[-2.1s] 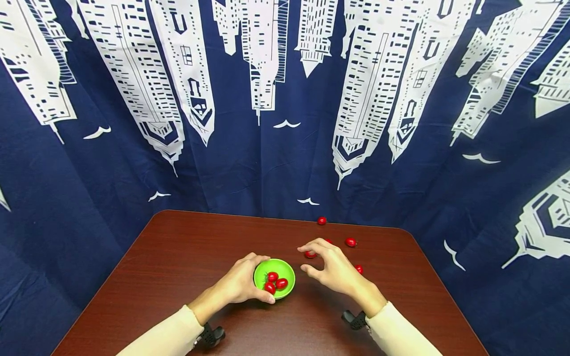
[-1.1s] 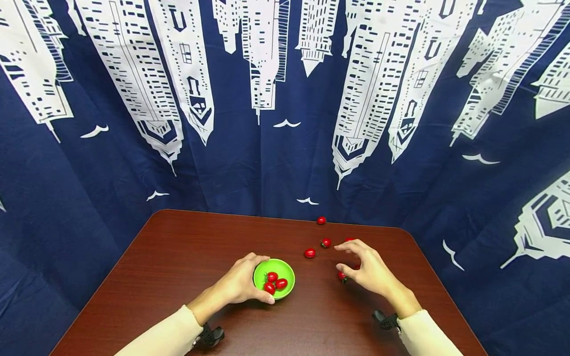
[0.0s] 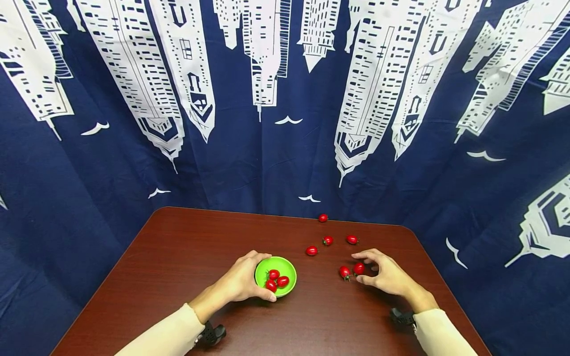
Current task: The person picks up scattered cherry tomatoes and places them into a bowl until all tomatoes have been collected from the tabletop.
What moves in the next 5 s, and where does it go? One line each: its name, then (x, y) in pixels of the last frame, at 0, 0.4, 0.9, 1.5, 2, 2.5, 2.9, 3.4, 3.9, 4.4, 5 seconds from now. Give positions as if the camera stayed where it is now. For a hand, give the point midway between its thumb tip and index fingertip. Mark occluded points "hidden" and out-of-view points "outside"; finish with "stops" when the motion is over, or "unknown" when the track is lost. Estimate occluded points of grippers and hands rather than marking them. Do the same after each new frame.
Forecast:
red cherry tomato: (359, 268) (359, 268) (360, 269) (362, 266) (363, 261) (355, 257) (344, 256) (332, 258) (320, 259) (310, 261) (296, 260)
right hand: (361, 267) (362, 269) (360, 271) (362, 268) (364, 263) (356, 260) (346, 259) (333, 261) (321, 262) (310, 264) (298, 263)

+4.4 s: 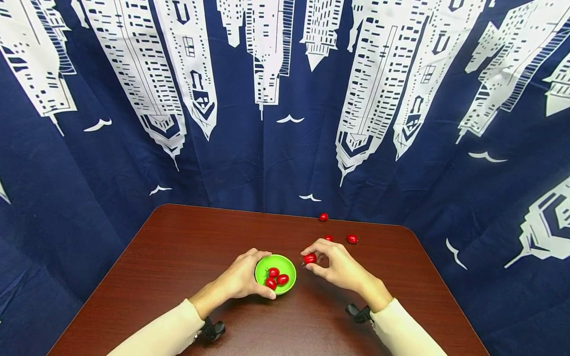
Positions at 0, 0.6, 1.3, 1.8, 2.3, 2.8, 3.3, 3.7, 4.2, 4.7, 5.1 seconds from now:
red cherry tomato: (310, 259) (296, 259) (289, 259) (287, 260) (283, 269) stops
right hand: (311, 262) (298, 261) (290, 262) (288, 263) (288, 263) (290, 262) (298, 263) (305, 263) (318, 264) (329, 266) (338, 268)

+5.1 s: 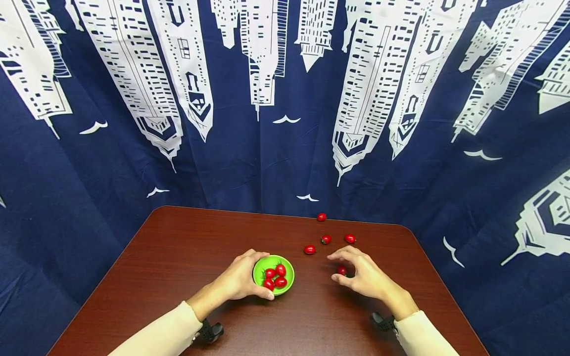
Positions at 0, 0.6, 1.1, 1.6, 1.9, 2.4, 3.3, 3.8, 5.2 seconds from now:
red cherry tomato: (342, 271) (342, 271) (342, 271) (340, 271) (340, 271) (333, 268) (320, 265) (311, 261) (282, 261)
right hand: (336, 268) (342, 271) (342, 272) (342, 273) (341, 273) (336, 270) (322, 268) (313, 264) (285, 264)

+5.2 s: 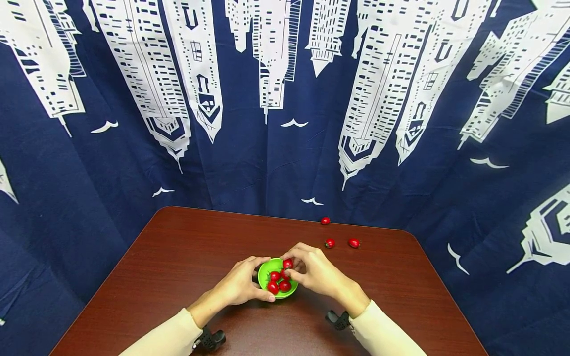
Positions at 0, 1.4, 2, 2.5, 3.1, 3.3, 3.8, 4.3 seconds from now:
red cherry tomato: (288, 264) (266, 276) stops
right hand: (290, 266) (274, 271) (278, 271) (285, 270) (300, 263) (304, 261) (311, 256) (313, 254)

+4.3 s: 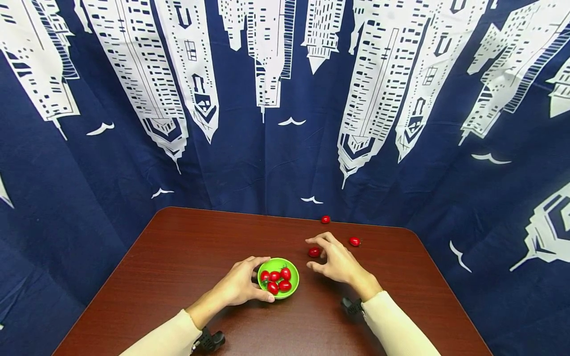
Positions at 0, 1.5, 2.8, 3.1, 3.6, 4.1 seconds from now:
red cherry tomato: (314, 252) (312, 258) (302, 253) (298, 253) (287, 253) (281, 255)
right hand: (313, 253) (317, 260) (305, 255) (300, 255) (292, 255) (285, 256)

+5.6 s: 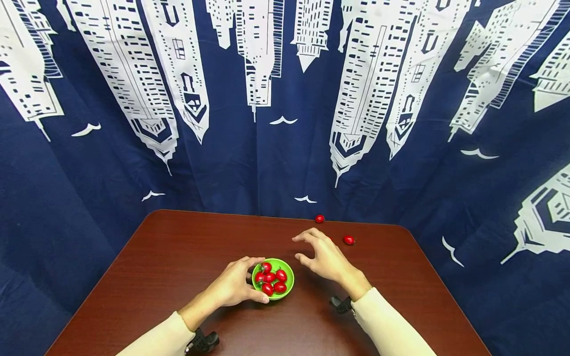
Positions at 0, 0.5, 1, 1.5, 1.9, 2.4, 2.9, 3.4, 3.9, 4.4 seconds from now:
red cherry tomato: (325, 241) (325, 241) (325, 241) (325, 241) (325, 247) (324, 247) (320, 246) (315, 247) (307, 250) (296, 250)
right hand: (300, 248) (311, 244) (319, 243) (322, 244) (325, 249) (324, 249) (320, 247) (316, 248) (308, 248) (297, 252)

